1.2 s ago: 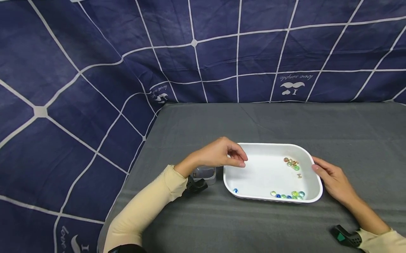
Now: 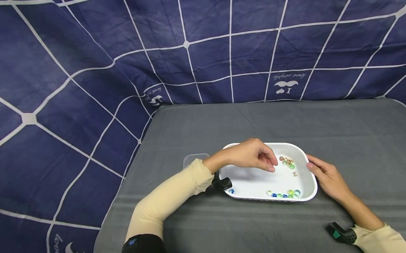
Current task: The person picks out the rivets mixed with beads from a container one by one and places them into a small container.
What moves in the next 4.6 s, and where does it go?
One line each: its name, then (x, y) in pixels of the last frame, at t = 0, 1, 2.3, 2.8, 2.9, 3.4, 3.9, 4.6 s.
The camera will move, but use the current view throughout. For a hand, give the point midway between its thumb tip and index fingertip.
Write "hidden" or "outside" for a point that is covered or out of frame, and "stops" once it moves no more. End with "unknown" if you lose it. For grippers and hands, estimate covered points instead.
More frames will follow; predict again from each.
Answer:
left hand: (275, 171) (288, 172) (296, 172) (293, 174) (293, 174) (293, 174) (295, 176) (296, 179)

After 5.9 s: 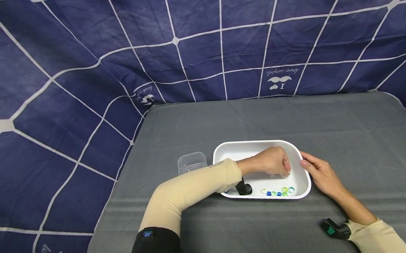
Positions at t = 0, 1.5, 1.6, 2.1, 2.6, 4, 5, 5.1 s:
small gold rivet: (289, 173) (267, 167) (265, 166) (254, 162) (241, 163) (201, 163) (195, 166) (197, 171)
left hand: (289, 176) (266, 171) (264, 171) (252, 167) (239, 167) (199, 169) (193, 170) (193, 170)

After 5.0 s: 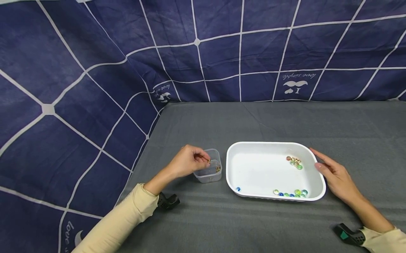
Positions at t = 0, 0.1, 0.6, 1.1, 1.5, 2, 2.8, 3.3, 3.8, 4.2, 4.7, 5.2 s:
left hand: (207, 165) (207, 165) (213, 160) (231, 158) (252, 159) (277, 163) (294, 160) (299, 156) (306, 157) (306, 162) (300, 168) (293, 165)

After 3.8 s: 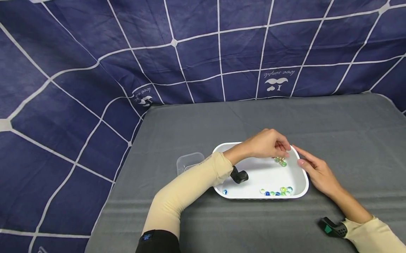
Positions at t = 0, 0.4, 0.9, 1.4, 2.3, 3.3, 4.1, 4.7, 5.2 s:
small gold rivet: hidden hidden hidden hidden hidden hidden (281, 165) (276, 166) (266, 164)
left hand: (289, 155) (289, 160) (284, 165) (278, 163) (277, 166) (279, 168) (283, 169) (277, 171) (266, 169)

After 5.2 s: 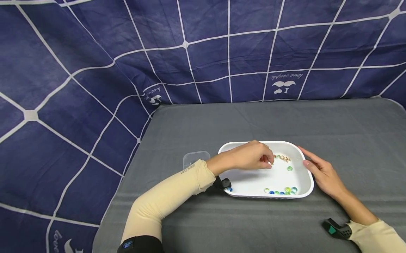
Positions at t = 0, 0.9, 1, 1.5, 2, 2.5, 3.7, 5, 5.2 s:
small gold rivet: (271, 164) (260, 165) (260, 165) (252, 167) (237, 168) (227, 166) (203, 162) hidden hidden
left hand: (271, 169) (259, 169) (259, 170) (251, 172) (236, 172) (225, 170) (202, 167) (229, 162) (242, 162)

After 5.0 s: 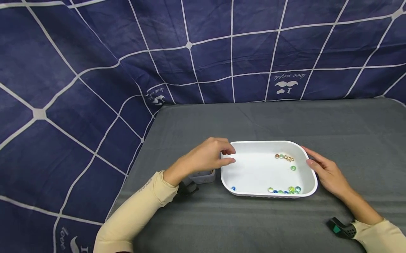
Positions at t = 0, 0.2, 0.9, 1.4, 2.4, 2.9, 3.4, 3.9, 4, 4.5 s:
left hand: (233, 161) (245, 161) (269, 161) (283, 162) (296, 154) (295, 155) (292, 158) (289, 161) (289, 162) (284, 164)

